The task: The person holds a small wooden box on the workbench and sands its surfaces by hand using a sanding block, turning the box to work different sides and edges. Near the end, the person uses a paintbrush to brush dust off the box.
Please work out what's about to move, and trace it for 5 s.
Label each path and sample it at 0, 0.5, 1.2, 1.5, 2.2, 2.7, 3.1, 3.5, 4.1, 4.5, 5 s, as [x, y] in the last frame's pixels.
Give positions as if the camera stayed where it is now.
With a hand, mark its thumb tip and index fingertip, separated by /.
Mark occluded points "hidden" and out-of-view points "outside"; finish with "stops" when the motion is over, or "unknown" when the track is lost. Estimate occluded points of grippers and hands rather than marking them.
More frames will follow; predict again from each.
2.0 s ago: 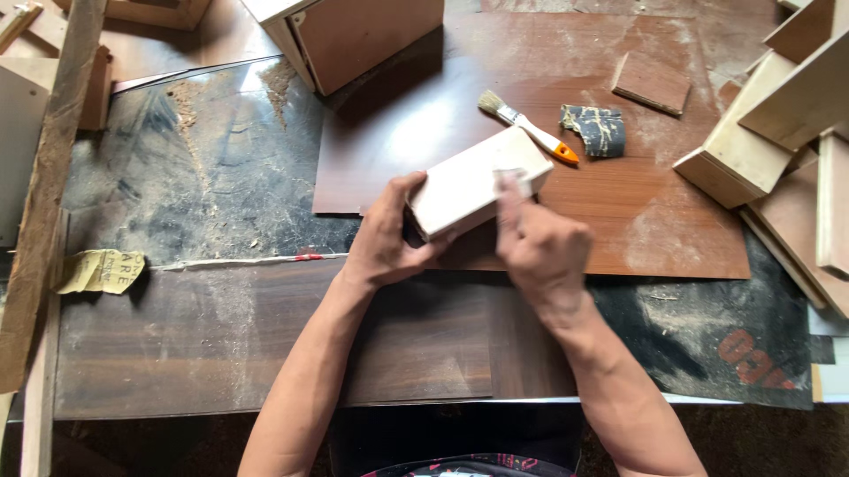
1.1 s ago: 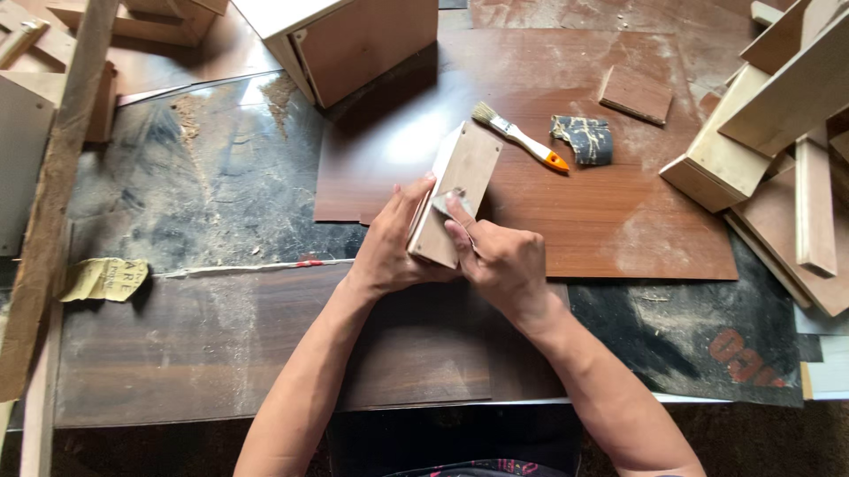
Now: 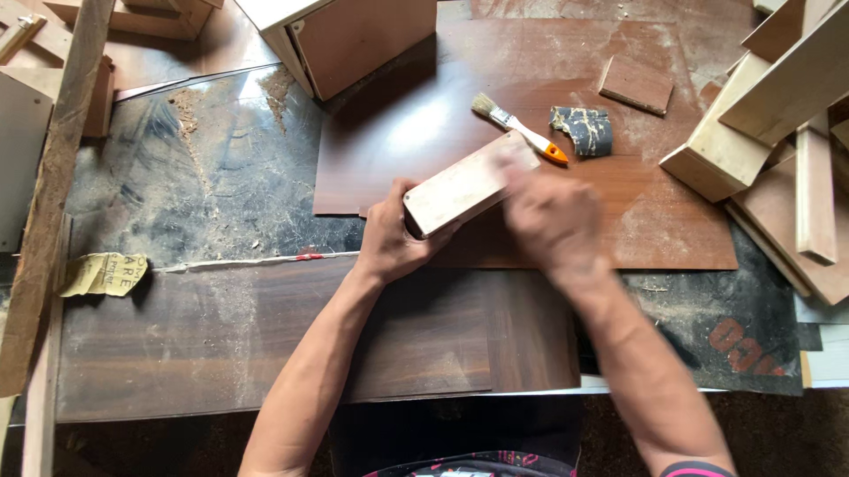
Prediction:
small plywood box: [470, 186] [462, 182] [443, 192] [435, 187] [409, 184] [400, 173] [407, 169] [409, 172] [420, 171] [432, 160] [434, 155]
small folded gray sandpaper: [512, 158] [451, 189] [501, 161] [456, 179] [467, 158] [430, 168] [443, 141] [386, 196] [476, 141] [472, 141] [403, 196]
left hand: [457, 225]/[426, 188] [450, 225]/[420, 184] [438, 232]/[407, 192] [424, 232]/[392, 189] [401, 228]/[372, 183] [390, 214]/[356, 172] [396, 212]/[364, 168] [399, 217]/[365, 172] [409, 214]/[374, 173] [421, 204]/[388, 161] [427, 206]/[393, 158]
right hand: [492, 182]/[507, 216] [470, 197]/[451, 180] [482, 181]/[475, 188] [453, 204]/[442, 198] [461, 181]/[459, 176] [423, 170]/[421, 189] [448, 161]/[443, 143] [408, 205]/[399, 187] [452, 171]/[445, 162] [459, 161]/[462, 185] [438, 197]/[427, 194]

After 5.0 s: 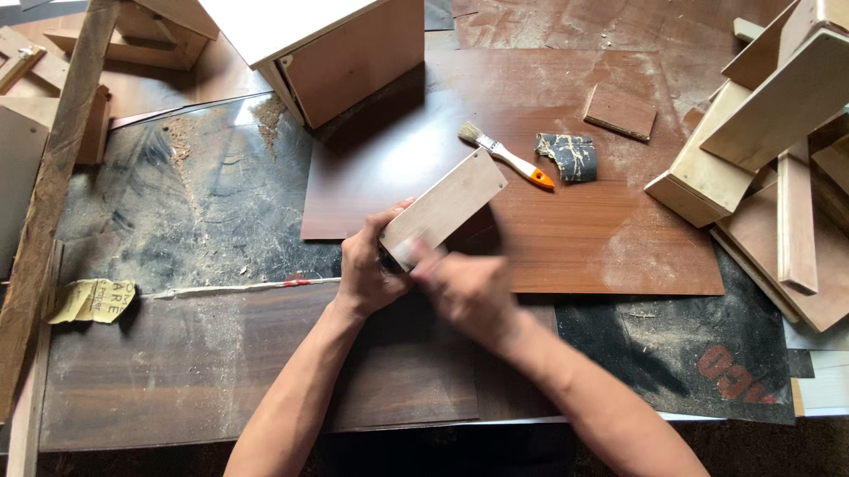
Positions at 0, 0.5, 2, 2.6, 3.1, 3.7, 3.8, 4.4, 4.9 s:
small plywood box: [442, 209] [442, 206] [457, 214] [457, 207] [458, 213] [460, 218] [459, 212] [464, 213] [468, 210]
small folded gray sandpaper: [413, 249] [407, 245] [506, 170] [420, 234] [460, 212] [487, 190] [418, 258] [509, 163] [509, 185]
left hand: [435, 256]/[403, 213] [429, 249]/[401, 206] [447, 252]/[420, 209] [439, 249]/[417, 203] [444, 255]/[422, 211] [447, 256]/[425, 215] [445, 263]/[422, 215] [453, 251]/[431, 210] [458, 247]/[432, 205]
right hand: [446, 251]/[435, 246] [434, 250]/[419, 229] [490, 201]/[475, 181] [450, 245]/[439, 225] [466, 221]/[455, 210] [474, 222]/[460, 223] [441, 263]/[430, 239] [499, 192]/[489, 175] [498, 202]/[487, 180]

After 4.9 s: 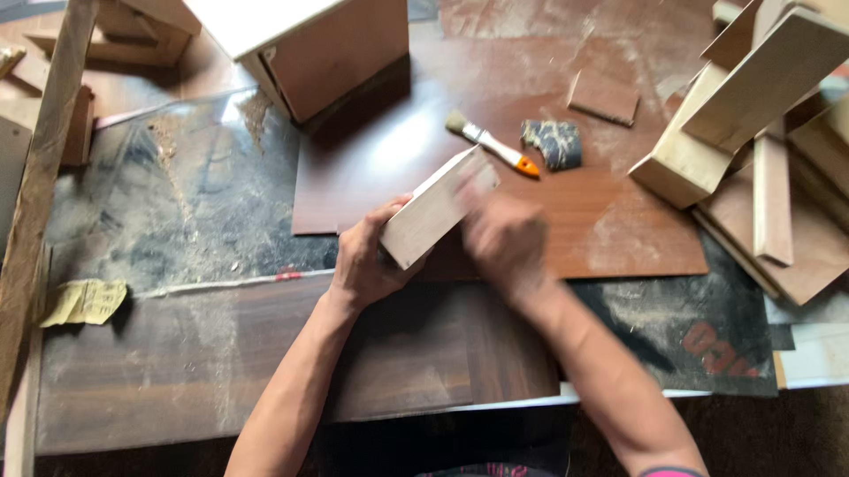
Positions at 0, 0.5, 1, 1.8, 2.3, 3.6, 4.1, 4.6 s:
small plywood box: [438, 208] [441, 201] [438, 198] [431, 191] stops
small folded gray sandpaper: [478, 182] [412, 231] [425, 210] [406, 224] [461, 177] [477, 157] [457, 168] [414, 226]
left hand: [430, 244]/[401, 204] [428, 244]/[401, 200] [430, 238]/[399, 196] [424, 235]/[389, 191] stops
right hand: [466, 200]/[456, 178] [440, 231]/[425, 212] [452, 217]/[427, 204] [428, 230]/[411, 213] [452, 197]/[442, 197] [461, 191]/[450, 187] [448, 197]/[440, 169] [421, 232]/[414, 223]

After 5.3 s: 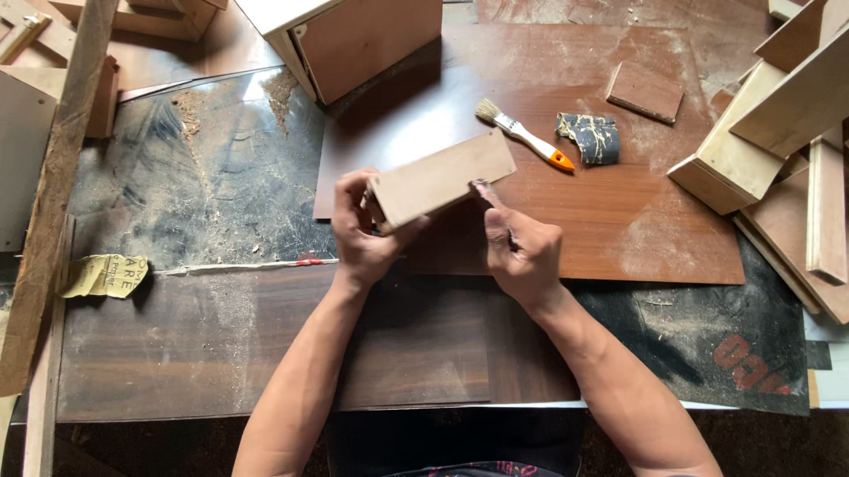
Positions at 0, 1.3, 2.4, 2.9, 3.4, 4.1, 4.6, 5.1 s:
small plywood box: [442, 182] [423, 206] [453, 185] [447, 186] stops
small folded gray sandpaper: [482, 191] [451, 215] [520, 172] [483, 188] [481, 182] [526, 171] [474, 198] [432, 212]
left hand: [430, 218]/[382, 172] [443, 298]/[429, 190] [407, 185]/[410, 168] [396, 175]/[404, 174] [390, 176]/[398, 177] [389, 173]/[398, 169] [446, 233]/[395, 155] [439, 225]/[402, 175]
right hand: [489, 212]/[485, 199] [461, 235]/[451, 210] [525, 194]/[516, 194] [493, 208]/[488, 187] [487, 201]/[489, 225] [526, 185]/[519, 197] [480, 221]/[475, 198] [462, 236]/[451, 218]

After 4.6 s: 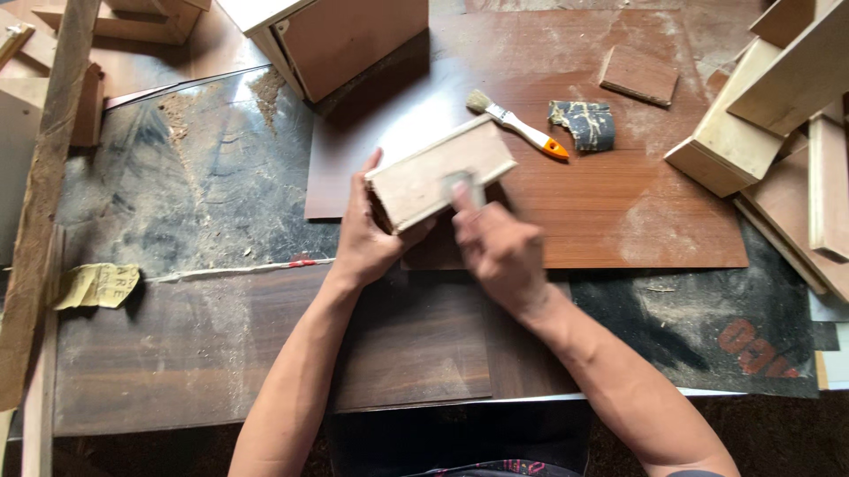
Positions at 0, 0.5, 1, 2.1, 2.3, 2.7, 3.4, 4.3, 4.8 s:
small folded gray sandpaper: [463, 188] [420, 204] [484, 162] [459, 179] [504, 154] [473, 178] [466, 183] [511, 150] [481, 158]
left hand: [436, 226]/[380, 148] [429, 219]/[388, 168] [435, 220]/[392, 171] [432, 217]/[391, 172] [433, 218]/[393, 173] [433, 221]/[395, 176] [437, 222]/[397, 176] [440, 219]/[400, 164] [432, 214]/[392, 154]
right hand: [470, 212]/[464, 188] [451, 228]/[440, 210] [472, 186]/[479, 211] [476, 199]/[468, 194] [488, 180]/[487, 198] [487, 186]/[474, 172] [487, 191]/[478, 183] [504, 175]/[500, 155] [491, 169]/[485, 156]

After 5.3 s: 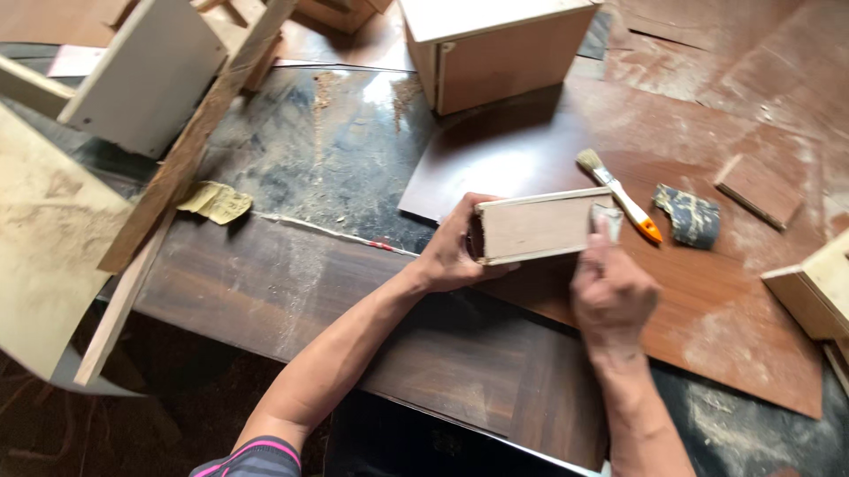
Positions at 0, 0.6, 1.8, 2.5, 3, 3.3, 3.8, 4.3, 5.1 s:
small plywood box: [544, 227] [548, 234] [553, 260] stops
small folded gray sandpaper: [606, 221] [531, 241] [585, 235] [545, 249] [614, 235] [569, 235] [635, 223] [572, 240] [574, 241]
left hand: [519, 267]/[507, 200] [518, 275]/[507, 210] [521, 302]/[525, 239] [524, 299]/[520, 232] stops
right hand: [579, 240]/[580, 219] [547, 265]/[545, 239] [590, 262]/[583, 271] [575, 270]/[562, 252] [603, 254]/[594, 233] [577, 256]/[577, 238] [605, 242]/[597, 266] [590, 256]/[579, 242] [585, 258]/[580, 235]

